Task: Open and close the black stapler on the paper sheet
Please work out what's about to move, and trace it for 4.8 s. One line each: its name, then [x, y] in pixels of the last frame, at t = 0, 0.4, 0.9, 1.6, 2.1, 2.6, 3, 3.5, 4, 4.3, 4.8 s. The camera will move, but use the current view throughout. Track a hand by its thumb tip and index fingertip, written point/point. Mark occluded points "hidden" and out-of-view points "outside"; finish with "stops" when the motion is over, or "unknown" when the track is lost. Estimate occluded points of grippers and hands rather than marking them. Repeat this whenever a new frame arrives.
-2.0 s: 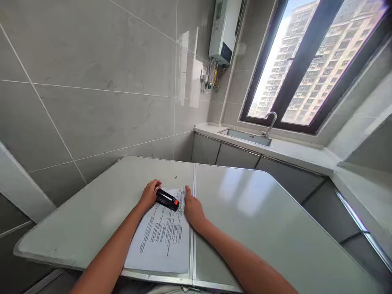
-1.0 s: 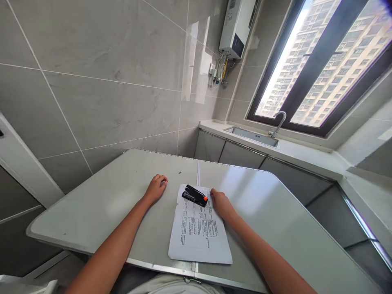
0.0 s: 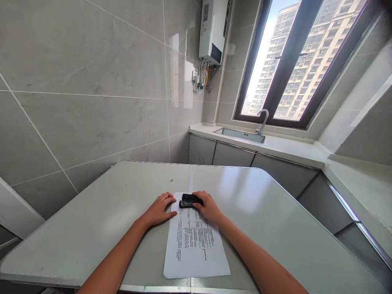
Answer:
small strip of staples: hidden hidden hidden hidden hidden hidden hidden hidden hidden [201, 186] [219, 190]
left hand: [175, 213]/[177, 203] [180, 208]/[183, 201] [180, 209]/[183, 204] [181, 207]/[180, 195] [173, 194]/[180, 195] [170, 193]/[173, 192] [172, 191]/[177, 195] [176, 202]/[183, 198] [180, 213]/[188, 207] [175, 200]/[179, 200] [173, 193]/[175, 198]
right hand: [195, 203]/[191, 196] [201, 198]/[202, 198] [203, 198]/[207, 204] [195, 202]/[194, 197] [189, 210]/[182, 210] [198, 199]/[192, 193] [195, 205]/[195, 199] [185, 210]/[182, 206] [183, 214]/[178, 217] [205, 187]/[203, 187] [221, 190]/[220, 190]

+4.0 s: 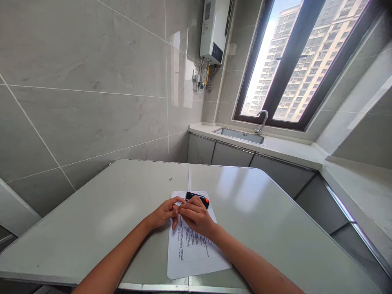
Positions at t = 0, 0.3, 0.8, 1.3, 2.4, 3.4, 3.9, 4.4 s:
small strip of staples: [170, 179] [170, 179] [170, 179] [170, 179] hidden [178, 199] [180, 199] hidden
small strip of staples: hidden [201, 185] [218, 189] [217, 190] [215, 181] stops
left hand: [179, 211]/[186, 206] [174, 199]/[178, 199] [172, 192]/[173, 197] [171, 190]/[171, 196] [166, 190]/[169, 193] [177, 200]/[180, 199] [179, 201]/[183, 199] [181, 202]/[184, 200]
right hand: [182, 213]/[177, 215] [204, 186]/[202, 187] [220, 189]/[219, 190] [219, 189]/[218, 189] [218, 191]/[215, 190] [195, 200]/[193, 195] stops

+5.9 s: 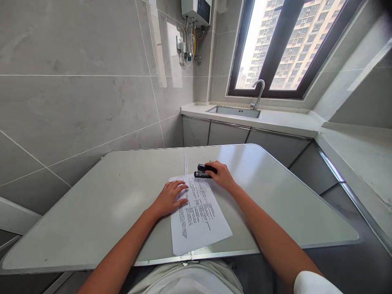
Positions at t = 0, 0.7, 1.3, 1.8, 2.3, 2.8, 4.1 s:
black stapler with orange button: [205, 171] [212, 182] [208, 183] [206, 183] [208, 183] [196, 170] [200, 185]
right hand: [207, 171]/[203, 167] [213, 182]/[202, 177] [212, 184]/[200, 180] [213, 184]/[200, 181] [214, 187]/[207, 183] [205, 176]/[207, 175] [238, 169]/[242, 175]

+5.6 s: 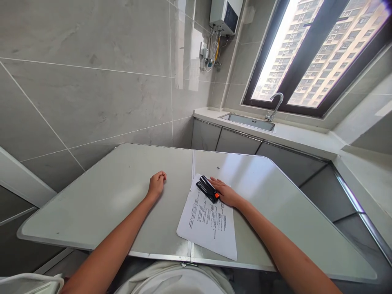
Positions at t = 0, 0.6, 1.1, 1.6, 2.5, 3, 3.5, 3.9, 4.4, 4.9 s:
printed paper sheet: [210, 219] [182, 224] [161, 213] [161, 213] [161, 213] [161, 213] [161, 213] [160, 209] [178, 206] [195, 201]
left hand: [163, 178]/[164, 180] [158, 175]/[160, 177] [147, 176]/[152, 175] [152, 176]/[155, 175] [153, 175]/[155, 175] [153, 176]/[157, 175] [152, 173]/[154, 174] [152, 171]/[153, 170] [153, 171]/[154, 172] [170, 190]/[177, 188]
right hand: [214, 191]/[204, 182] [186, 195]/[174, 188] [188, 172]/[182, 169] [209, 168]/[205, 169] [182, 164]/[180, 165] [185, 182]/[186, 176] [182, 178]/[184, 178] [181, 193]/[178, 189] [195, 189]/[191, 192] [208, 185]/[206, 189]

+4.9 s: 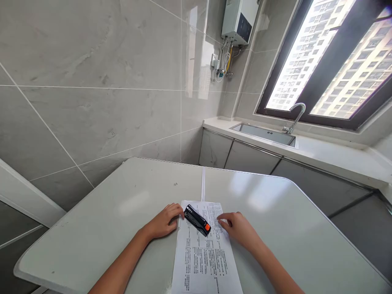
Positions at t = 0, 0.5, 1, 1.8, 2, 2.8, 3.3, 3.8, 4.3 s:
black stapler with orange button: [197, 220] [194, 220] [203, 214] [202, 216] [202, 215] [195, 214] [203, 209] [203, 213] [205, 214]
left hand: [176, 222]/[184, 220] [184, 228]/[188, 211] [183, 225]/[187, 214] [187, 223]/[189, 210] [187, 222]/[188, 209] [182, 192]/[191, 195] [184, 197]/[187, 194] [184, 194]/[189, 199] [195, 215]/[196, 208]
right hand: [220, 220]/[217, 223] [202, 222]/[197, 215] [209, 219]/[209, 211] [213, 215]/[216, 220] [214, 216]/[217, 220] [207, 221]/[197, 218] [211, 215]/[206, 207] [207, 221]/[208, 214] [205, 217]/[200, 206]

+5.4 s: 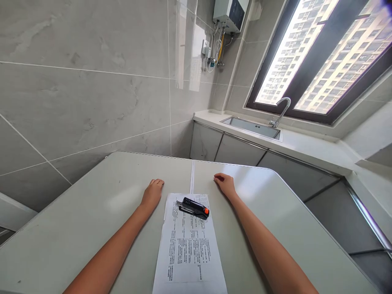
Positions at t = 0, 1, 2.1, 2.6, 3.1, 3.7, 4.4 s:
left hand: [162, 185]/[166, 186] [177, 203]/[183, 202] [181, 207]/[185, 207] [181, 205]/[183, 207] [182, 205]/[184, 205] [177, 198]/[176, 195] [179, 199]/[178, 195]
right hand: [216, 178]/[214, 177] [192, 213]/[192, 204] stops

